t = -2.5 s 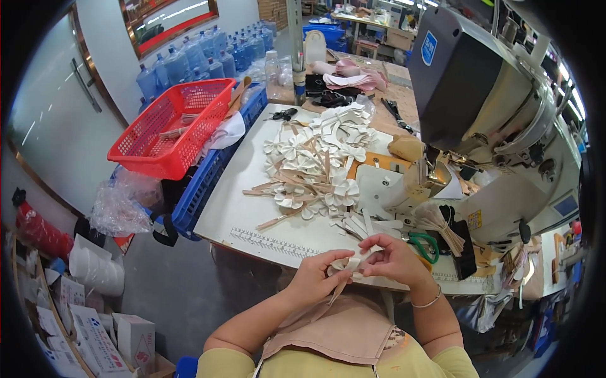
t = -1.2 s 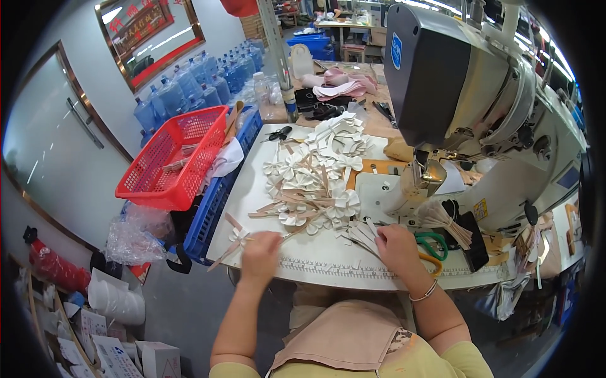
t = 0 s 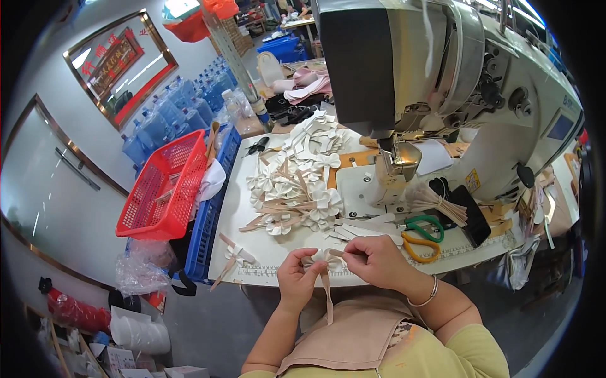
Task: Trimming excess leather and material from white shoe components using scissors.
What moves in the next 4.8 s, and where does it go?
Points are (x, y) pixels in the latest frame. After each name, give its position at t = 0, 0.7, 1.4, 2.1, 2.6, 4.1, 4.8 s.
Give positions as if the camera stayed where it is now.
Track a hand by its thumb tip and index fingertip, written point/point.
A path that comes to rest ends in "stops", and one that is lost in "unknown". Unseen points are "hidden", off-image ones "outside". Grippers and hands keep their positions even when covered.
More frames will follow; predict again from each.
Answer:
white bow with tan strap: (321, 260) (333, 262) (337, 262) (340, 262) (343, 266) (348, 273) (347, 279)
left hand: (322, 263)/(314, 250) (331, 266)/(324, 253) (338, 269)/(330, 255) (340, 269)/(337, 266) (341, 270)/(338, 265) (345, 271)/(348, 264) (343, 277)/(350, 269)
right hand: (346, 259)/(348, 257) (351, 262)/(351, 260) (349, 261)/(349, 258) (349, 261)/(345, 255) (355, 270)/(353, 265) (358, 269)/(355, 266) (357, 275)/(357, 267)

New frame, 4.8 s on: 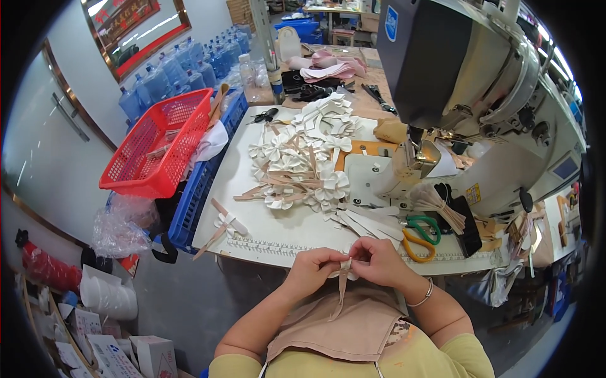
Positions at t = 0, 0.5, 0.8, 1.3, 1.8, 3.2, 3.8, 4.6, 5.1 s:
white bow with tan strap: (346, 266) (348, 265) (350, 268) (344, 262) (342, 265) (230, 224) stops
white bow with tan strap: hidden hidden hidden hidden hidden (320, 188) (327, 225) (340, 233) (351, 244)
tan leather strip: hidden hidden hidden hidden (322, 259) (221, 209) stops
tan leather strip: hidden hidden hidden hidden hidden (361, 218) (343, 226) (350, 232) hidden
left hand: (337, 264)/(345, 257) (340, 268)/(349, 255) (344, 275)/(350, 256) (338, 264)/(337, 255) (306, 256)/(301, 252) (323, 193)/(325, 177) (329, 232)/(322, 210) (339, 241)/(338, 225) (347, 250)/(346, 245)
right hand: (353, 263)/(353, 255) (356, 265)/(354, 256) (359, 270)/(357, 255) (352, 266)/(350, 253) (344, 269)/(347, 260) (375, 220)/(373, 211) (350, 231)/(350, 228) (350, 236)/(349, 233) (360, 247)/(360, 240)

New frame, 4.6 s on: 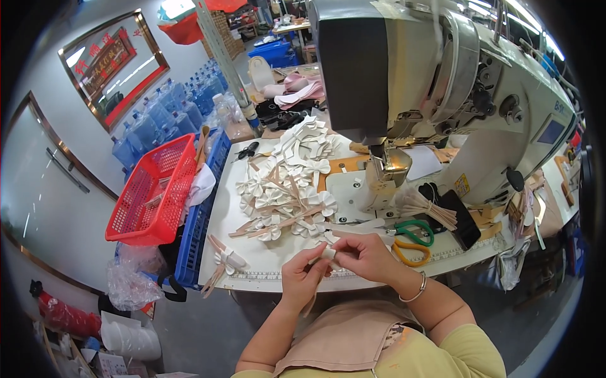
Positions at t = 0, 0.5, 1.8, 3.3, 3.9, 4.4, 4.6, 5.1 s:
white bow with tan strap: (328, 254) (344, 262) (341, 264) (349, 262) (347, 265) (345, 265) (344, 260) (350, 268)
tan leather strip: (337, 251) hidden hidden (365, 260) (360, 264) (356, 260) (354, 258) hidden
left hand: (328, 261)/(325, 247) (339, 268)/(337, 264) (330, 266)/(330, 262) (339, 268)/(335, 264) (339, 272)/(335, 268) (337, 267)/(337, 263) (334, 264)/(334, 260) (343, 274)/(340, 267)
right hand: (337, 256)/(336, 252) (349, 264)/(348, 257) (455, 240)/(472, 212) (362, 269)/(361, 264) (357, 267)/(355, 263) (358, 263)/(356, 258) (358, 261)/(358, 259) (358, 269)/(358, 262)

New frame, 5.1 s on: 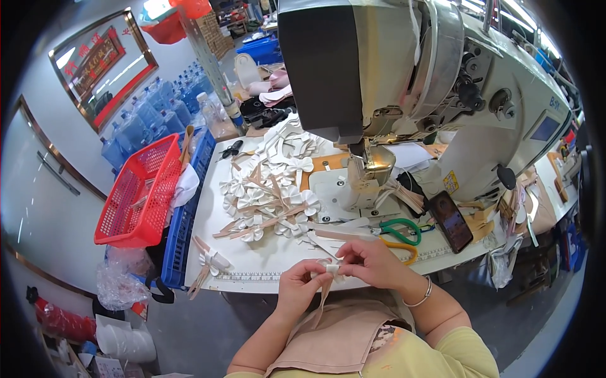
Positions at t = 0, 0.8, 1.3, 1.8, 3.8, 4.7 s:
white bow with tan strap: (331, 269) (324, 272) (314, 268) (214, 249) (213, 241) (213, 241)
tan leather strip: hidden hidden (290, 255) (197, 243) (199, 236) (199, 236)
tan leather strip: hidden hidden hidden (331, 236) (327, 237) (326, 253)
left hand: (327, 275)/(323, 267) (323, 272)/(323, 265) (285, 270)/(271, 256) (213, 260)/(195, 248) (310, 247)/(309, 238) (315, 257)/(317, 251)
right hand: (342, 270)/(341, 262) (335, 273)/(336, 266) (320, 272)/(322, 266) (347, 237)/(348, 231) (324, 245)/(322, 241) (326, 258)/(318, 248)

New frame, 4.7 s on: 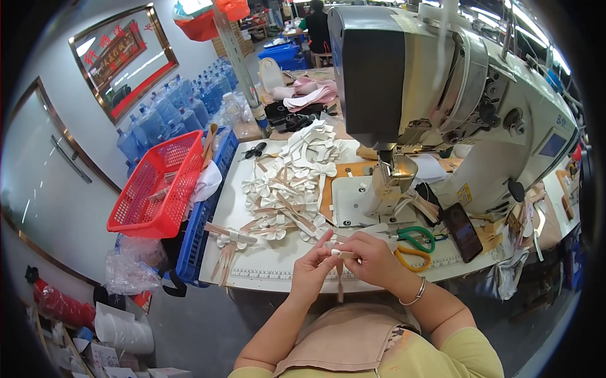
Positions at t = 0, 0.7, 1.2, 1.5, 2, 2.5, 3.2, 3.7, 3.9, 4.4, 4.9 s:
white bow with tan strap: (337, 253) (334, 249) (336, 260) (340, 263) (340, 258) (263, 252) (237, 245) stops
white bow with tan strap: hidden hidden hidden hidden hidden hidden hidden (312, 224) (314, 204) (340, 225) (339, 242)
tan leather strip: (347, 254) (345, 247) (324, 263) (327, 263) (284, 260) (246, 255) (220, 238) stops
tan leather strip: hidden hidden hidden hidden hidden hidden (356, 242) (381, 234) (379, 230) (359, 225) (351, 236)
left hand: (336, 258)/(338, 252) (318, 252)/(323, 247) (334, 268)/(329, 261) (336, 265)/(331, 253) (334, 265)/(335, 261) (271, 261)/(249, 241) (300, 224)/(307, 214) (312, 232)/(314, 228) (308, 210)/(302, 198) (335, 236)/(324, 217) (336, 249)/(335, 241)
right hand: (347, 259)/(341, 249) (351, 255)/(350, 251) (350, 259)/(350, 255) (348, 262)/(347, 251) (341, 273)/(344, 263) (330, 260)/(329, 253) (371, 235)/(372, 231) (382, 231)/(378, 227) (380, 230)/(375, 227) (352, 232)/(350, 222) (349, 247)/(352, 243)

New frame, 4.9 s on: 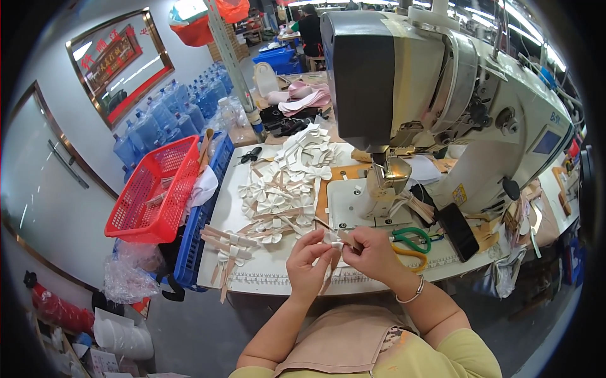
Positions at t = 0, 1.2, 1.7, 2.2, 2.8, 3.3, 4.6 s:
white bow with tan strap: (335, 245) (330, 250) (332, 258) (331, 267) (234, 242) stops
tan leather strip: (347, 238) (340, 252) (319, 260) (321, 265) (217, 235) stops
tan leather strip: hidden hidden hidden hidden hidden (366, 223) (343, 246)
left hand: (332, 251)/(331, 243) (318, 253)/(317, 255) (333, 263)/(328, 255) (312, 262)/(312, 257) (233, 250)/(214, 242) (300, 217)/(310, 201) (329, 257)/(328, 249)
right hand: (345, 249)/(348, 245) (350, 258)/(346, 252) (344, 261)/(345, 254) (336, 271)/(341, 262) (352, 264)/(353, 258) (374, 232)/(373, 226) (340, 255)/(345, 251)

